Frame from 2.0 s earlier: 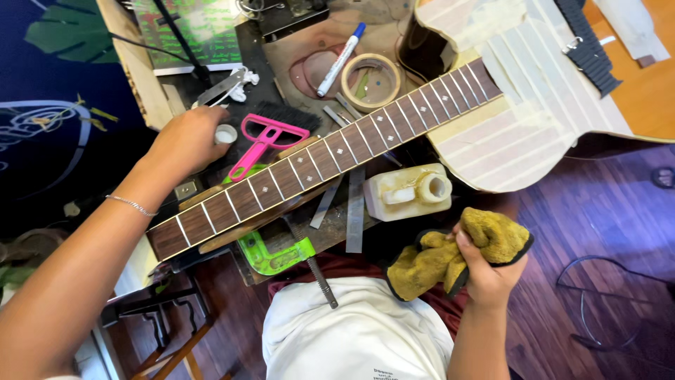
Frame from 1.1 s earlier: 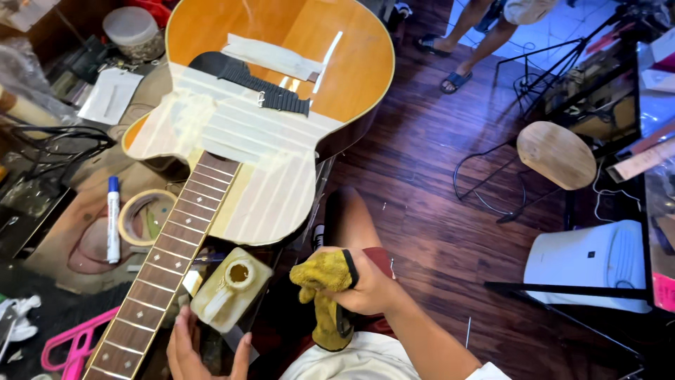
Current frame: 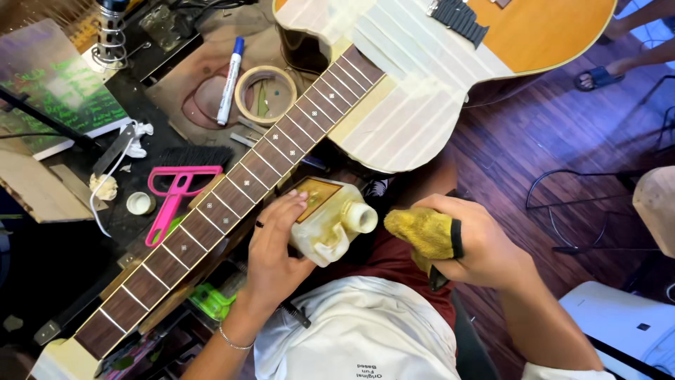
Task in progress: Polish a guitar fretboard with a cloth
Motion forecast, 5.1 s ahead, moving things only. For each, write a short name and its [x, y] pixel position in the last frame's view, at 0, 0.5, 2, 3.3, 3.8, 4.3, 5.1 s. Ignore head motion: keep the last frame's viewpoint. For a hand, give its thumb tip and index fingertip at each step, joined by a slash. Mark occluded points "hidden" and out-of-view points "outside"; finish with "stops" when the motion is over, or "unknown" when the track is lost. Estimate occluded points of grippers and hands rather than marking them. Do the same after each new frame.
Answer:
yellow and grey polishing cloth: [425, 236] [420, 237] [433, 238] [437, 246] [444, 246] [444, 261] [428, 297]
plastic oil bottle with handle: [329, 220] [333, 224] [335, 227] [342, 238] [346, 240] [344, 239] [216, 213]
left hand: [335, 237]/[304, 205] [337, 238]/[320, 212] [336, 241]/[338, 223] [346, 257]/[335, 228] [349, 254]/[336, 227] [349, 255]/[328, 219] [250, 257]/[161, 198]
right hand: [422, 246]/[408, 222] [432, 249]/[445, 242] [433, 246]/[455, 255] [442, 252]/[449, 247] [434, 262]/[422, 245] [422, 242]/[420, 250] [430, 265]/[422, 270]

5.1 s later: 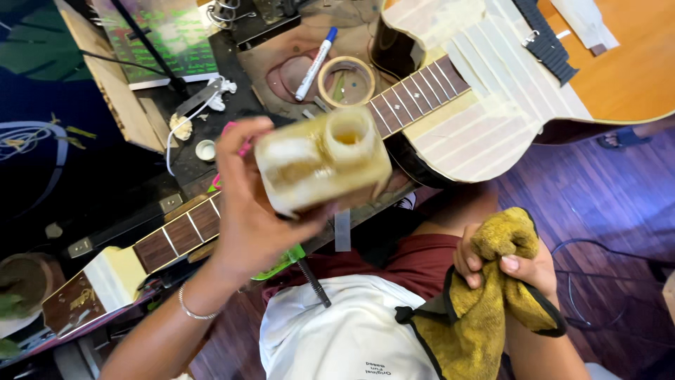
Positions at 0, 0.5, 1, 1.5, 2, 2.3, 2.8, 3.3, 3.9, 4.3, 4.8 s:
yellow and grey polishing cloth: [485, 296] [483, 281] [458, 270] [376, 265] [232, 201] [224, 213] [218, 207] [237, 246] [204, 263] [201, 273] [198, 268]
plastic oil bottle with handle: [321, 160] [240, 28] [253, 32] [238, 56] stops
left hand: [333, 210]/[276, 135] [254, 51]/[197, 6] [265, 57]/[225, 14] [218, 86]/[151, 35] [104, 262]/[111, 243] [100, 263]/[102, 245] [99, 262]/[99, 246] [96, 262]/[99, 246] [88, 261]/[99, 243] stops
right hand: [499, 264]/[480, 271] [499, 269]/[478, 258] [445, 264]/[441, 252] [370, 292]/[358, 236] [200, 255]/[213, 254] [205, 271]/[228, 271] [202, 256]/[216, 261] [207, 284]/[222, 295] [200, 289]/[216, 286] [197, 294]/[213, 295] [195, 292]/[210, 288]

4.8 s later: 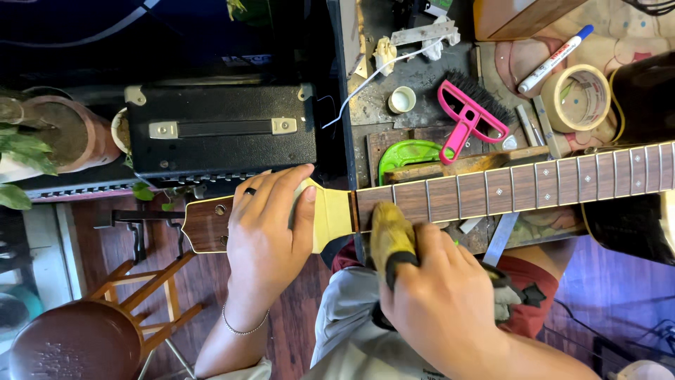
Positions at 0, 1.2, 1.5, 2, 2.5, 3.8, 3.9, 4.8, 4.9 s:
yellow and grey polishing cloth: [394, 241] [412, 224] [415, 252] [421, 210] [422, 247] [407, 212] [414, 252] [516, 259] [525, 259]
right hand: [386, 267]/[408, 270] [417, 265]/[436, 271] [430, 287]/[443, 287] [415, 250]/[443, 255] [441, 274]/[444, 278] [434, 250]/[435, 262] [447, 277]/[449, 292] [439, 257]/[441, 274] [433, 238]/[437, 250]

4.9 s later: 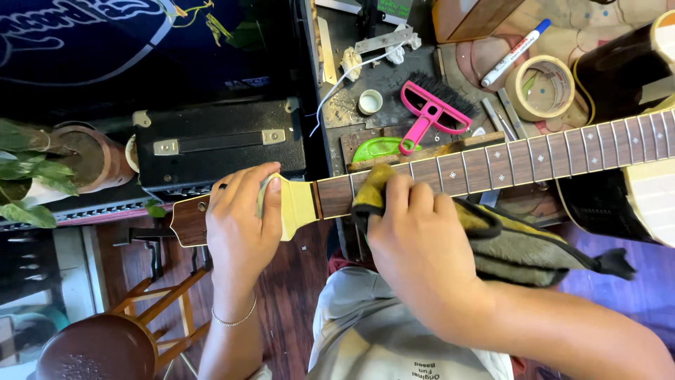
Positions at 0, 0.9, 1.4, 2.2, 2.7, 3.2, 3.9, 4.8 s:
yellow and grey polishing cloth: [480, 234] [478, 256] [487, 251] [469, 239] [426, 230] [496, 253] [407, 198] [611, 274]
left hand: [271, 182]/[276, 169] [271, 182]/[276, 169] [270, 184]/[275, 171] [271, 180]/[276, 168] [272, 180]/[277, 168] [272, 178]/[277, 167] [274, 178]/[279, 167] [435, 62]/[433, 9]
right hand: [395, 221]/[401, 233] [392, 242]/[413, 239] [392, 233]/[411, 233] [392, 241]/[394, 253] [437, 264]/[445, 260] [419, 247]/[431, 243] [423, 228]/[429, 237] [606, 263]/[586, 220]

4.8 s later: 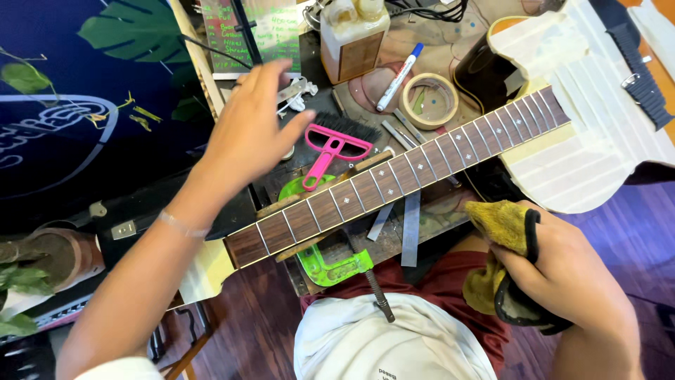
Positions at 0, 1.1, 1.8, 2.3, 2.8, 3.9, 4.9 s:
yellow and grey polishing cloth: [506, 253] [478, 107] [457, 108] [458, 108] [454, 108] [525, 136] [471, 102]
plastic oil bottle with handle: [353, 40] [386, 62] [393, 83] [399, 84] [401, 87] [400, 89] [410, 87]
left hand: [307, 111]/[292, 71] [360, 79]/[389, 20] [353, 96]/[402, 43] [358, 98]/[409, 46] [365, 98]/[413, 46] [366, 106]/[407, 53] [373, 100]/[420, 46]
right hand: [500, 244]/[474, 210] [505, 125]/[503, 109] [479, 120]/[482, 123] [479, 118]/[478, 122] [471, 116]/[470, 117] [490, 115]/[490, 106] [495, 123]/[495, 119]

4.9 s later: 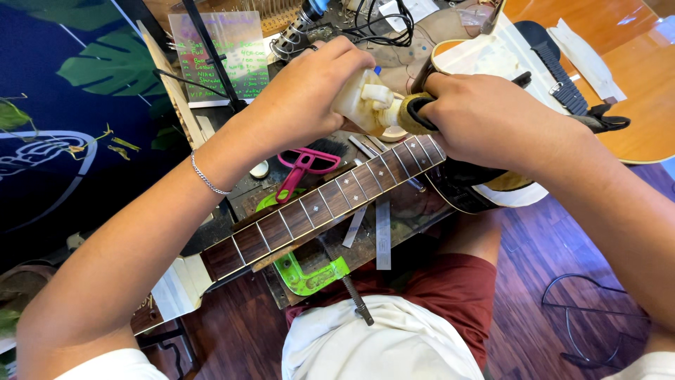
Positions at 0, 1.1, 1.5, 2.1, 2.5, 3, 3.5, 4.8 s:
yellow and grey polishing cloth: [422, 114] [485, 143] [435, 114] [435, 108] [477, 144] [432, 116] [433, 114] [476, 144]
left hand: [335, 117]/[370, 69] [339, 125]/[370, 72] [343, 118]/[378, 67] [335, 120]/[370, 70] [339, 130]/[361, 74] [342, 120]/[375, 73] [344, 109]/[382, 63] [344, 132]/[367, 66]
right hand: [444, 131]/[444, 127] [446, 127]/[431, 119] [449, 139]/[462, 133] [453, 130]/[459, 125] [437, 121]/[420, 109] [452, 138]/[460, 134] [450, 133]/[460, 130] [438, 124]/[416, 102]

